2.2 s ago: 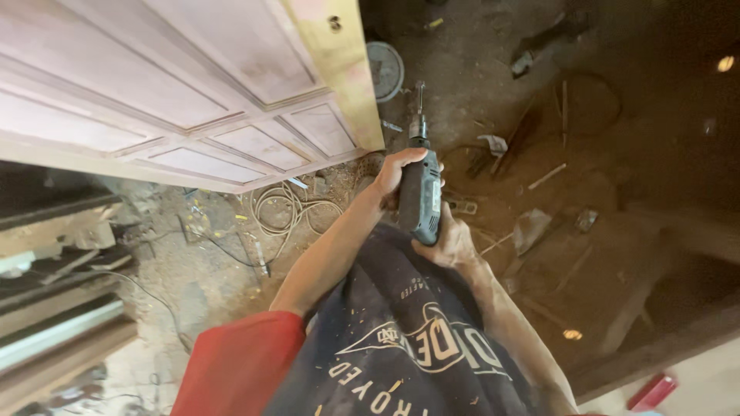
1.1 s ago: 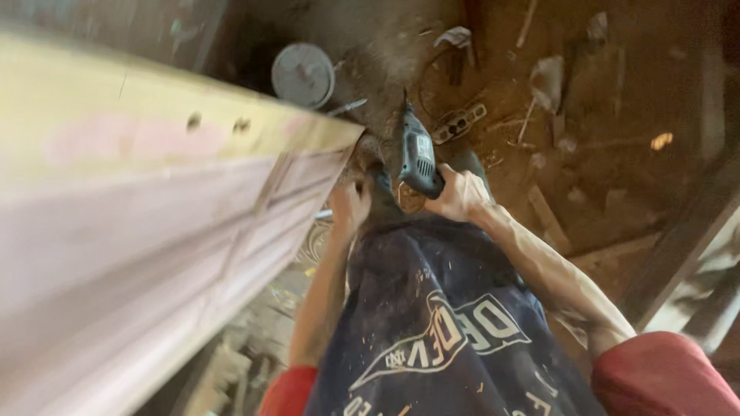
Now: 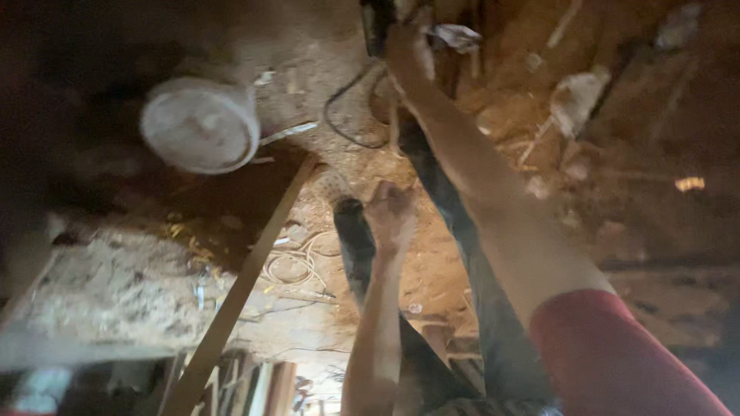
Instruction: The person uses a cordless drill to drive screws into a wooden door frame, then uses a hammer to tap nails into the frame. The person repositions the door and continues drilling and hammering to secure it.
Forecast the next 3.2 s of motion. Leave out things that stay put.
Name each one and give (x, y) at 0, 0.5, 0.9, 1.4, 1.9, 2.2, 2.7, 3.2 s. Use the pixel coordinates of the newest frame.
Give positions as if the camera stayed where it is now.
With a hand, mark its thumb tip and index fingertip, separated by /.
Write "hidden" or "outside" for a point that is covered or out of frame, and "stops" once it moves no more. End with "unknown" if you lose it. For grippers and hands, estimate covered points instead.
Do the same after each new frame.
dark grey electric drill: (377, 25) outside stops
black-handled hammer: hidden hidden hidden (599, 101) (621, 121) (540, 218) outside outside
clear plastic bag: (578, 102) (578, 102) (578, 102) (578, 102) (670, 111) (718, 288) outside outside
left hand: (407, 191)/(402, 193) (405, 203)/(395, 211) (415, 182)/(407, 193) (436, 164)/(430, 163) (451, 190)/(446, 187) (423, 204)/(412, 194) (645, 246)/(634, 230) outside
right hand: (399, 59)/(400, 36) (471, 167)/(472, 155) (475, 212)/(477, 205) (539, 136)/(542, 130) (524, 153)/(528, 147) (517, 239)/(525, 227) outside outside

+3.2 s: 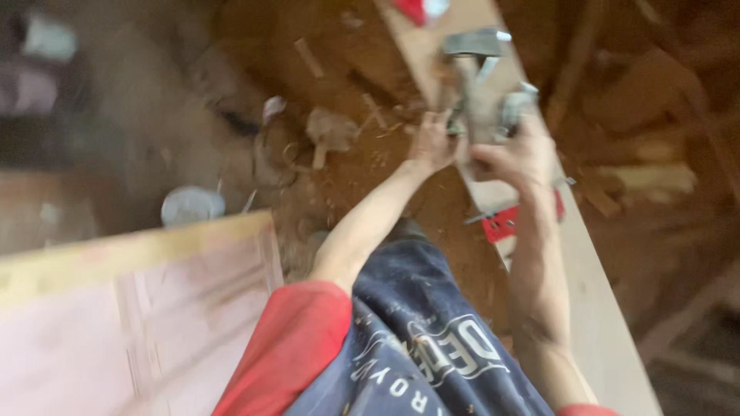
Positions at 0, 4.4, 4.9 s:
black-handled hammer: (519, 110) outside (30, 241)
right hand: (475, 144)/(507, 109) outside outside

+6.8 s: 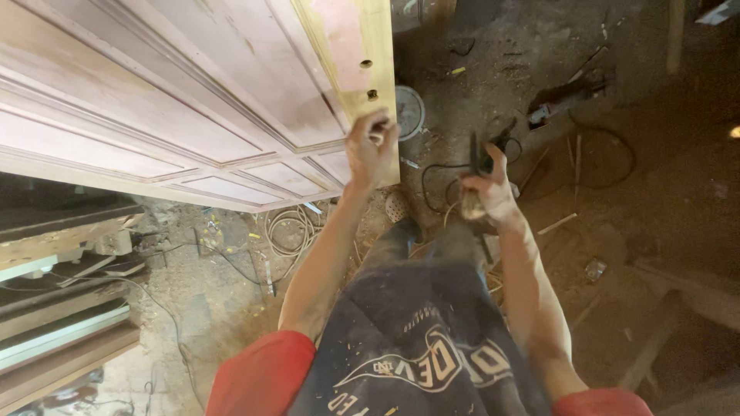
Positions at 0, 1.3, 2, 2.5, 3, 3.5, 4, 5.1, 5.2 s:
pink panelled wooden door: (208, 104) (208, 104) (208, 104) (293, 106) (258, 63) outside outside (237, 331) (263, 369)
wooden-handled chisel: (473, 203) (456, 5) outside hidden hidden hidden hidden hidden hidden
left hand: (398, 123)/(388, 108) (436, 136)/(425, 131) (423, 119)/(412, 116) (424, 6)/(393, 3) (433, 6)/outside outside (321, 32)/(254, 24) (275, 414)/outside outside
right hand: (471, 176)/(480, 152) (451, 21)/outside outside (476, 67)/(466, 58) outside outside outside unknown

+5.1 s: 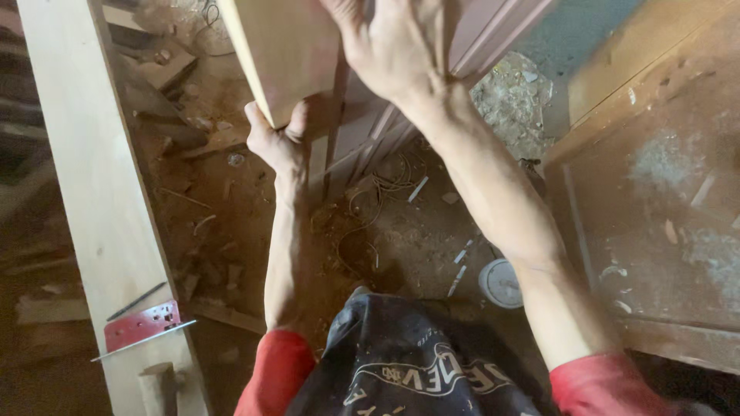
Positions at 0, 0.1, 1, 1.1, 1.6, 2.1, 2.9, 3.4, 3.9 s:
pink panelled wooden door: (347, 81) (305, 92) (273, 50) (273, 56) (334, 80) (413, 84) (495, 47) (493, 117) (577, 61)
left hand: (303, 102)/(275, 99) (252, 117)/(227, 118) (106, 57)/(82, 85) (95, 56)/(74, 80) (109, 16)/(103, 30) outside outside outside outside

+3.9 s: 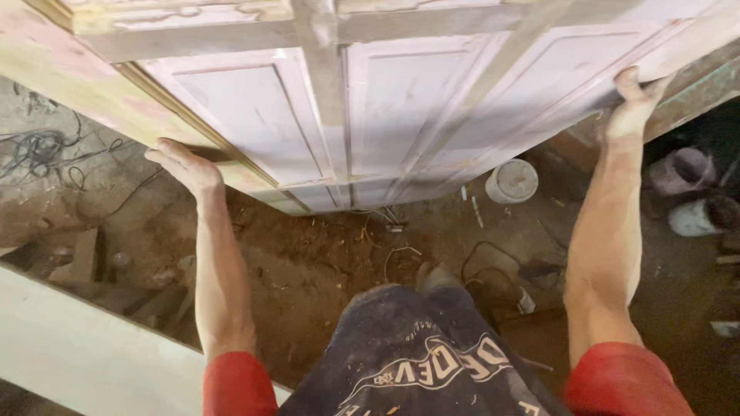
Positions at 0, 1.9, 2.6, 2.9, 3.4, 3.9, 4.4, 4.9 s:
pink panelled wooden door: (370, 104) (395, 85) (408, 44) (401, 9) (411, 17) (480, 17) (423, 54) (447, 233)
left hand: (157, 136)/(144, 148) (122, 4)/(159, 9) (88, 16)/(123, 21) (113, 26)/(149, 25) (142, 19)/(185, 29) outside (195, 29)/(213, 37) (317, 217)/(319, 217)
right hand: (623, 71)/(681, 47) (601, 206)/(603, 186) (586, 200)/(586, 185) (605, 175)/(605, 163) (603, 176)/(602, 160) (600, 186)/(582, 182) (591, 202)/(580, 199) (380, 277)/(372, 274)

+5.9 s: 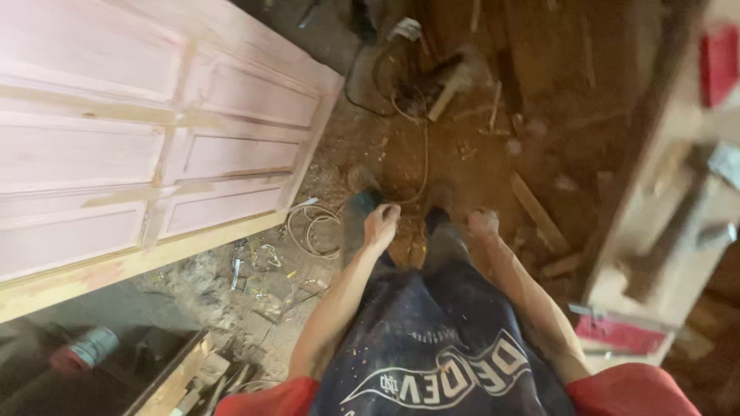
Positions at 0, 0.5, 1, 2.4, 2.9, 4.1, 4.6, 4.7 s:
dark grey electric drill: (364, 23) (364, 23) (395, 7) (375, 329) (335, 374) (206, 315) stops
left hand: (396, 204)/(394, 205) (413, 87)/(408, 91) (410, 95)/(408, 98) (317, 304)/(330, 291) (270, 344)/(294, 330) (156, 275)/(184, 265) stops
right hand: (459, 210)/(463, 207) (416, 94)/(413, 85) (420, 50)/(412, 40) (408, 352)/(393, 332) (359, 386)/(352, 366) (243, 333)/(242, 325) stops

